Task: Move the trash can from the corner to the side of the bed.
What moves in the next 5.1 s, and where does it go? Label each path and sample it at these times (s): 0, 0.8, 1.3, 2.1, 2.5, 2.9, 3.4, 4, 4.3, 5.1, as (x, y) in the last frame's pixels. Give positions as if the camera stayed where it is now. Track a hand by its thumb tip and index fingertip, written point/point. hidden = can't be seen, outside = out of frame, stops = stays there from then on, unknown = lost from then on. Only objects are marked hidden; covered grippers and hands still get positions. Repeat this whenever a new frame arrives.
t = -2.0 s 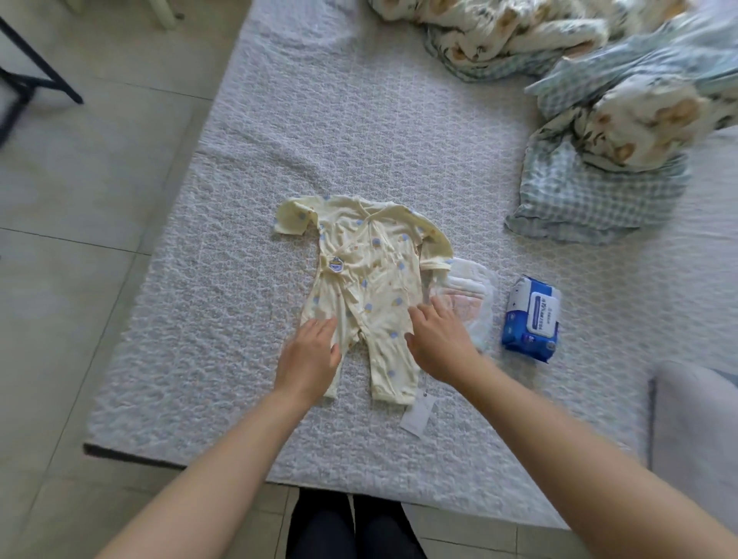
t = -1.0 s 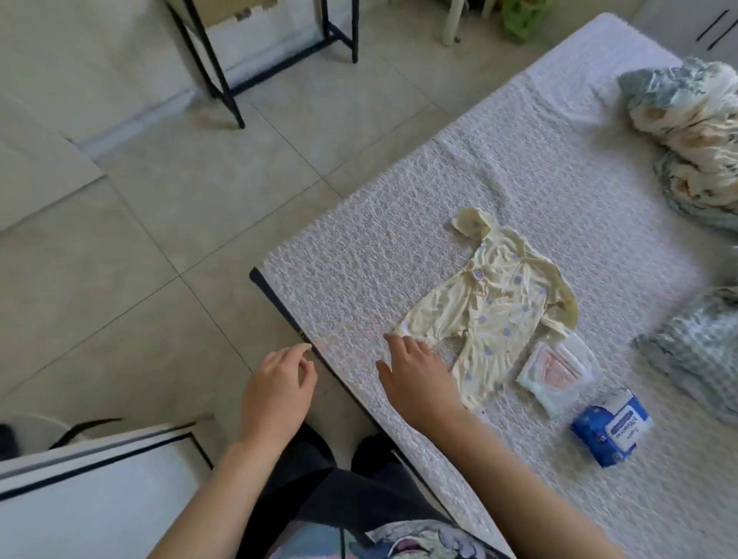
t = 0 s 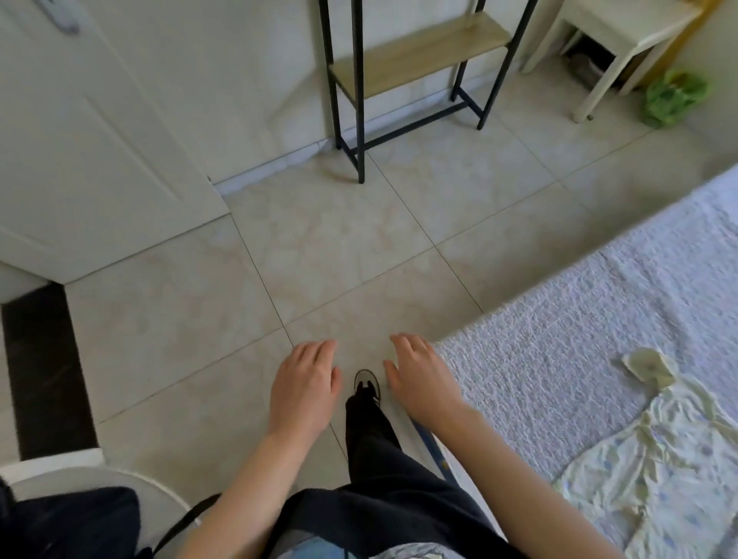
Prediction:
left hand: (333, 376)/(330, 350) (340, 148)/(344, 137) (407, 85)/(417, 77) (571, 12)/(573, 14) outside outside outside outside outside (693, 62)/(692, 62)
right hand: (388, 357)/(393, 334) (394, 152)/(404, 146) (455, 100)/(472, 98) (617, 20)/(628, 22) outside outside outside outside outside (723, 75)/(724, 77)

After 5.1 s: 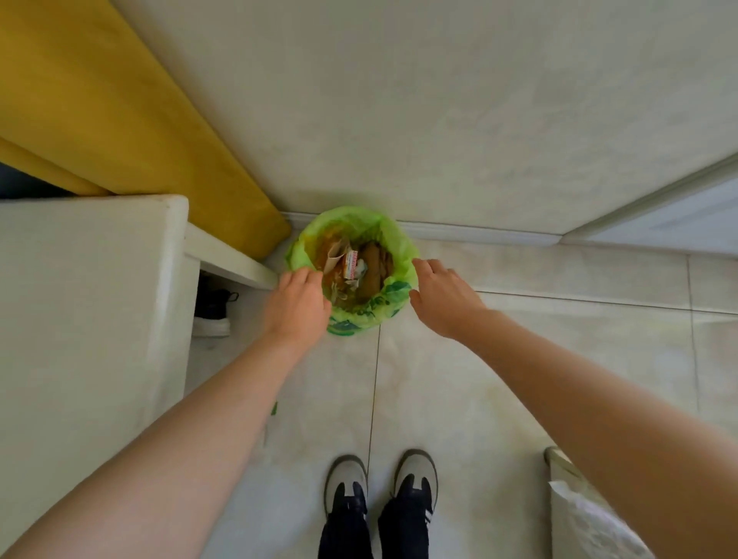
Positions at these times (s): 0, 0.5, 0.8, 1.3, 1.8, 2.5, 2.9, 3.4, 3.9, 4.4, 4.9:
small trash can with green bag liner: (352, 269) (351, 269) (360, 298) (398, 315) outside hidden hidden hidden hidden hidden hidden
left hand: (323, 294)/(316, 271) (320, 292)/(300, 273) (317, 309)/(304, 297) (334, 356)/(310, 334) unknown
right hand: (418, 288)/(418, 262) (385, 271)/(404, 266) (410, 288)/(408, 292) (514, 309)/(508, 291) unknown

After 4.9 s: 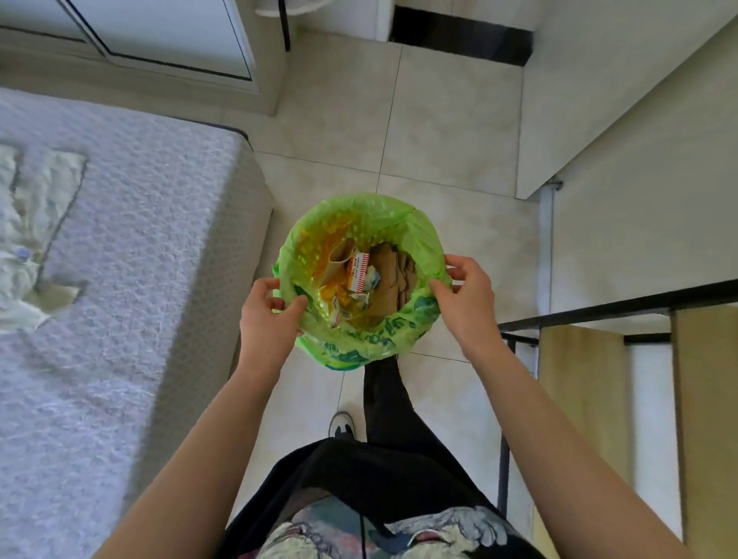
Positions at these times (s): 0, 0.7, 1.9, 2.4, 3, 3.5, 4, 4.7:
small trash can with green bag liner: (362, 280) (401, 74) outside outside (159, 5) (163, 33) (248, 95) (299, 218)
left hand: (304, 294)/(288, 280) (355, 92)/(340, 87) outside outside/(232, 11) (193, 33)/(191, 45) (213, 42)/(220, 52) (286, 88)/(296, 96) (320, 204)/(328, 207)
right hand: (433, 274)/(442, 252) (460, 59)/(463, 44) outside outside outside (101, 9)/(93, 26) (190, 87)/(192, 108) (266, 221)/(267, 231)

